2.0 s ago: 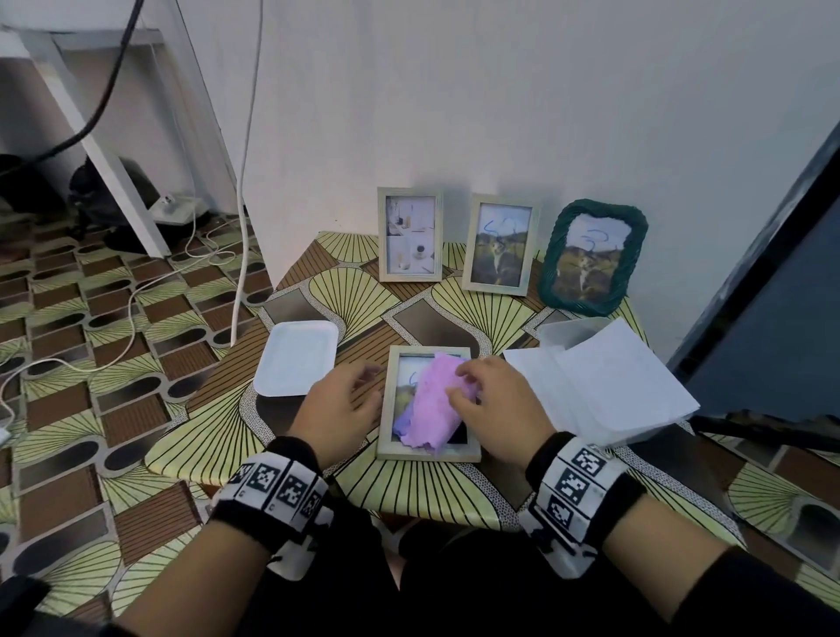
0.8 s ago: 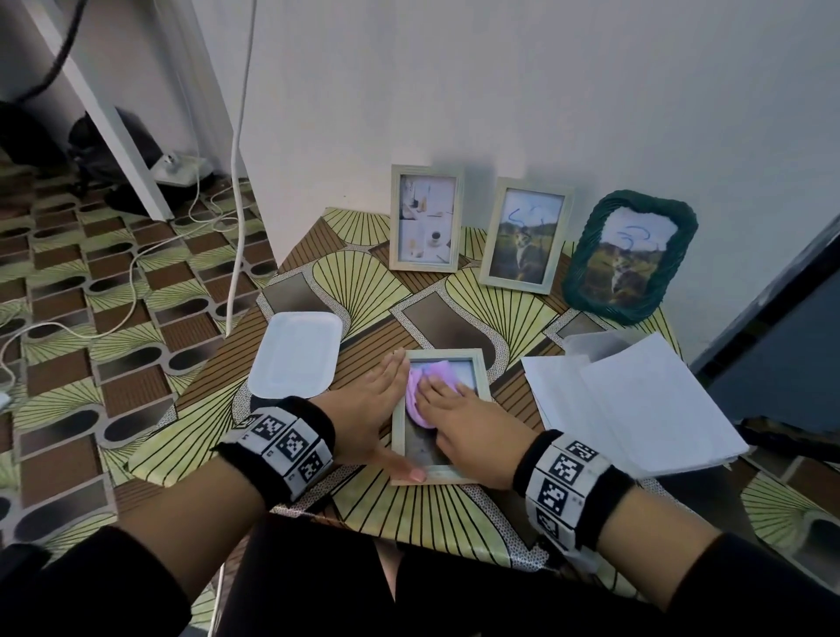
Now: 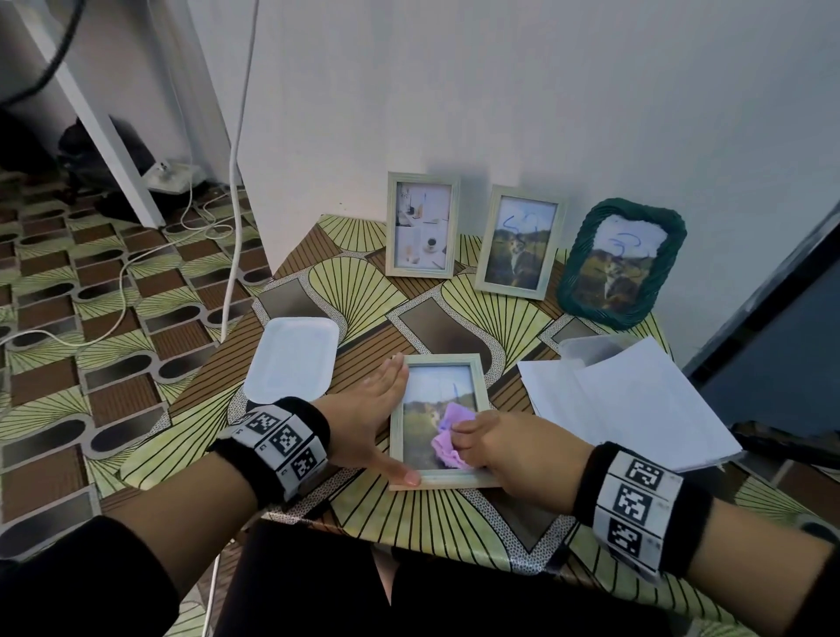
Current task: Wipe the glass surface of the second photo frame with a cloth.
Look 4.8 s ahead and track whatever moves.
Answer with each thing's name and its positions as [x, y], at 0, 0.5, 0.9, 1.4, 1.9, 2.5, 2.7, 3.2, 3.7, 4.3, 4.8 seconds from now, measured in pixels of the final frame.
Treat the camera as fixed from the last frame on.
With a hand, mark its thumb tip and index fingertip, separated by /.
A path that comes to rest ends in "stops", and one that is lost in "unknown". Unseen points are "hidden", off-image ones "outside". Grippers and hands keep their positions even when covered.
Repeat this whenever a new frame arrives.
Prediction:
pink-purple cloth: [450, 435] [431, 383] [421, 401] [450, 442] [426, 386] [423, 448] [442, 444] [426, 386] [438, 406] [468, 418] [462, 400]
left hand: [415, 484]/[406, 362] [416, 485]/[409, 363] [416, 482]/[408, 362] [413, 484]/[407, 361] [415, 485]/[409, 362] [413, 485]/[407, 362] [413, 486]/[409, 362] [412, 487]/[410, 362] [413, 486]/[414, 362] [481, 440]/[465, 363] [483, 441]/[471, 393]
right hand: [473, 454]/[458, 462] [461, 395]/[428, 373] [432, 423]/[406, 419] [471, 461]/[448, 460] [455, 400]/[426, 375] [449, 467]/[418, 472] [464, 456]/[446, 462] [460, 403]/[429, 382] [424, 391]/[410, 388] [509, 390]/[478, 393] [522, 391]/[491, 387]

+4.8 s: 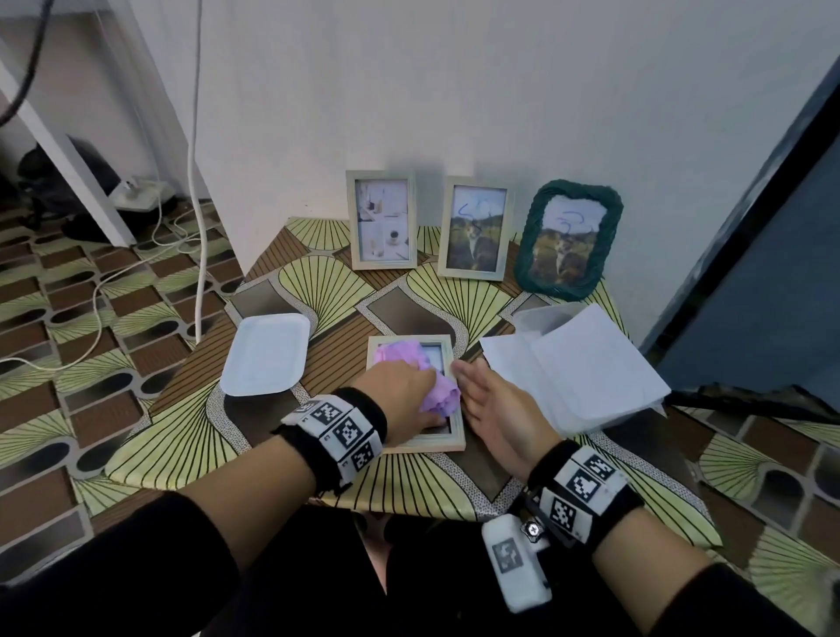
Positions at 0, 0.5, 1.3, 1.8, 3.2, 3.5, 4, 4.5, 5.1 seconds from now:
pink-purple cloth: [420, 370] [356, 328] [274, 331] [260, 339] [260, 339] [260, 339] [260, 339] [276, 330] [381, 313]
light wooden frame with cat photo: [415, 393] [411, 392] [407, 391] [410, 391] [404, 358] [406, 371] [417, 383] [415, 395] [414, 397]
left hand: [447, 408]/[434, 368] [342, 334]/[360, 315] [273, 369]/[282, 323] [391, 403]/[382, 386] [355, 367]/[346, 313] [354, 375]/[356, 328] [354, 362]/[357, 337] [287, 366]/[282, 327] [348, 338]/[379, 315]
right hand: [478, 359]/[453, 361] [460, 365]/[450, 358] [438, 370]/[443, 354] [434, 373]/[452, 357] [456, 322]/[450, 298] [452, 333]/[444, 317] [450, 364]/[435, 352] [458, 391]/[446, 394] [434, 444]/[445, 367]

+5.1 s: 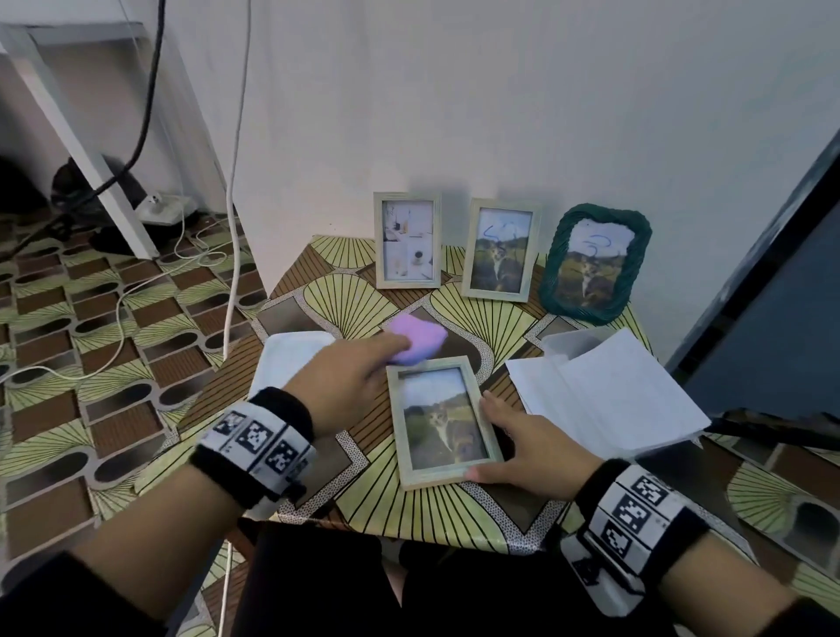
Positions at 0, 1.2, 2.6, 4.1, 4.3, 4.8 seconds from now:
pink-purple cloth: [415, 338] [446, 427] [299, 358] stops
light wooden frame with cat photo: [442, 422] [439, 417] [438, 419] [371, 310] [344, 258] [321, 243]
left hand: [378, 361]/[409, 338] [392, 445]/[459, 450] [344, 378]/[346, 347] [327, 294]/[316, 239] [304, 244]/[296, 192] [294, 230]/[270, 187]
right hand: [464, 472]/[473, 391] [466, 471]/[477, 416] [460, 416]/[463, 396] [411, 273]/[407, 238] [377, 224]/[372, 189] [350, 218]/[341, 186]

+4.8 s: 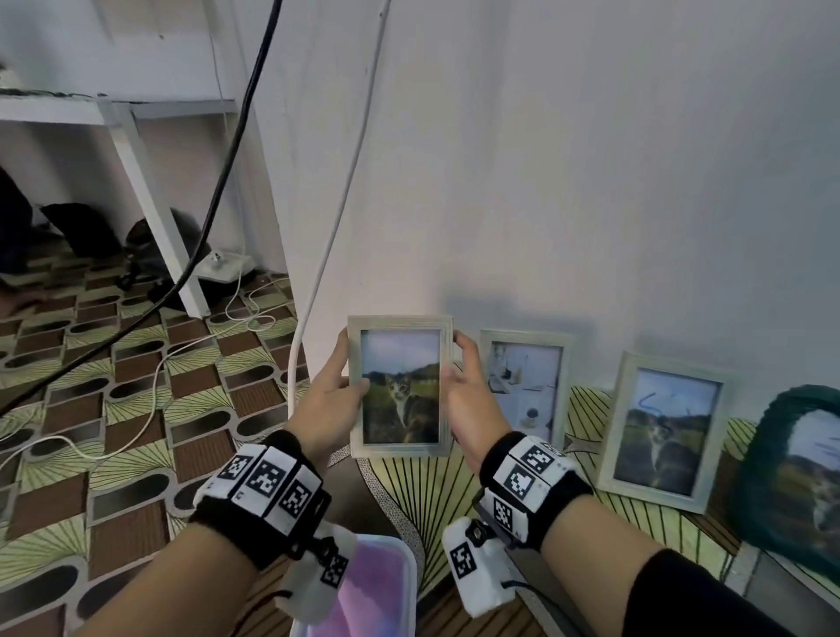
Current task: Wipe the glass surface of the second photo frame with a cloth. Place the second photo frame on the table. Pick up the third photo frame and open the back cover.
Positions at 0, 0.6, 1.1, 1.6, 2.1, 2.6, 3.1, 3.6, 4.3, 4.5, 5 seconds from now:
light wooden frame with scribbled cat photo: [665, 431] [665, 431] [665, 431] [665, 431] [665, 431] [665, 431] [665, 431] [666, 431] [790, 543] outside outside
left hand: [371, 377]/[348, 317] [362, 377]/[339, 332] [377, 377]/[354, 330] [385, 384]/[359, 340] [388, 373]/[351, 321] [542, 420]/[546, 405] [635, 427]/[611, 372] [635, 445]/[603, 381] [679, 548]/[698, 457] outside/[674, 543] outside
right hand: [450, 367]/[444, 325] [428, 364]/[424, 331] [434, 368]/[433, 335] [435, 361]/[439, 338] [449, 362]/[455, 337] [679, 434]/[675, 416] [783, 443]/[766, 418] [732, 439]/[714, 429] outside outside outside

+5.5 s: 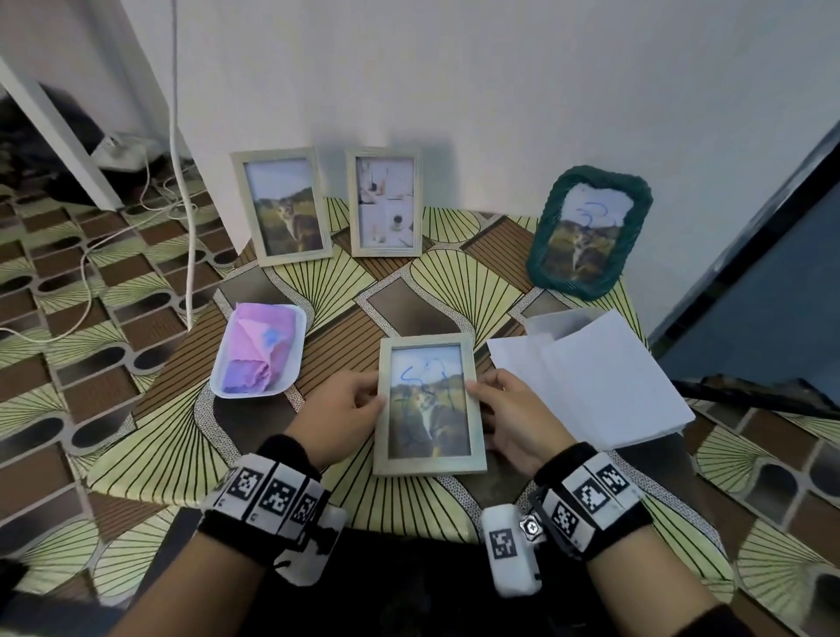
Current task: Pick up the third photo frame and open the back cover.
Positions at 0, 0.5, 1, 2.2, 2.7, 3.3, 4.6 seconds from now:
light wooden frame with scribbled cat photo: [428, 405] [458, 389] [429, 370] [411, 410] stops
left hand: [386, 396]/[410, 385] [413, 371]/[436, 377] [421, 359]/[415, 327] [384, 397]/[377, 380] [371, 379]/[373, 370] [354, 458]/[365, 420] [362, 401]/[359, 380]
right hand: [466, 380]/[476, 388] [494, 357]/[490, 363] [451, 358]/[429, 346] [439, 395]/[450, 375] [449, 381]/[451, 370] [436, 350]/[433, 328] [465, 406]/[498, 427]

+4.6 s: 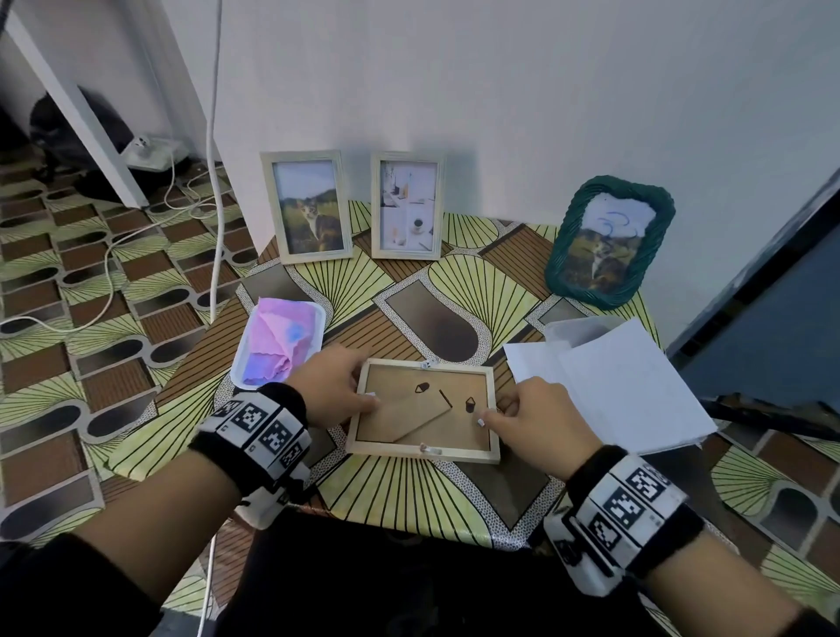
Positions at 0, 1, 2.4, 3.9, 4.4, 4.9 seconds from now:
light wooden frame with scribbled cat photo: [424, 410] [425, 409] [447, 393] stops
left hand: [378, 399]/[376, 378] [368, 378]/[373, 362] [404, 443]/[390, 438] [450, 378]/[465, 355] [434, 390]/[455, 363] [435, 394]/[465, 365]
right hand: [482, 408]/[515, 429] [471, 410]/[492, 393] [482, 388]/[481, 389] [495, 414]/[485, 370] [501, 408]/[485, 392] [501, 384]/[484, 387]

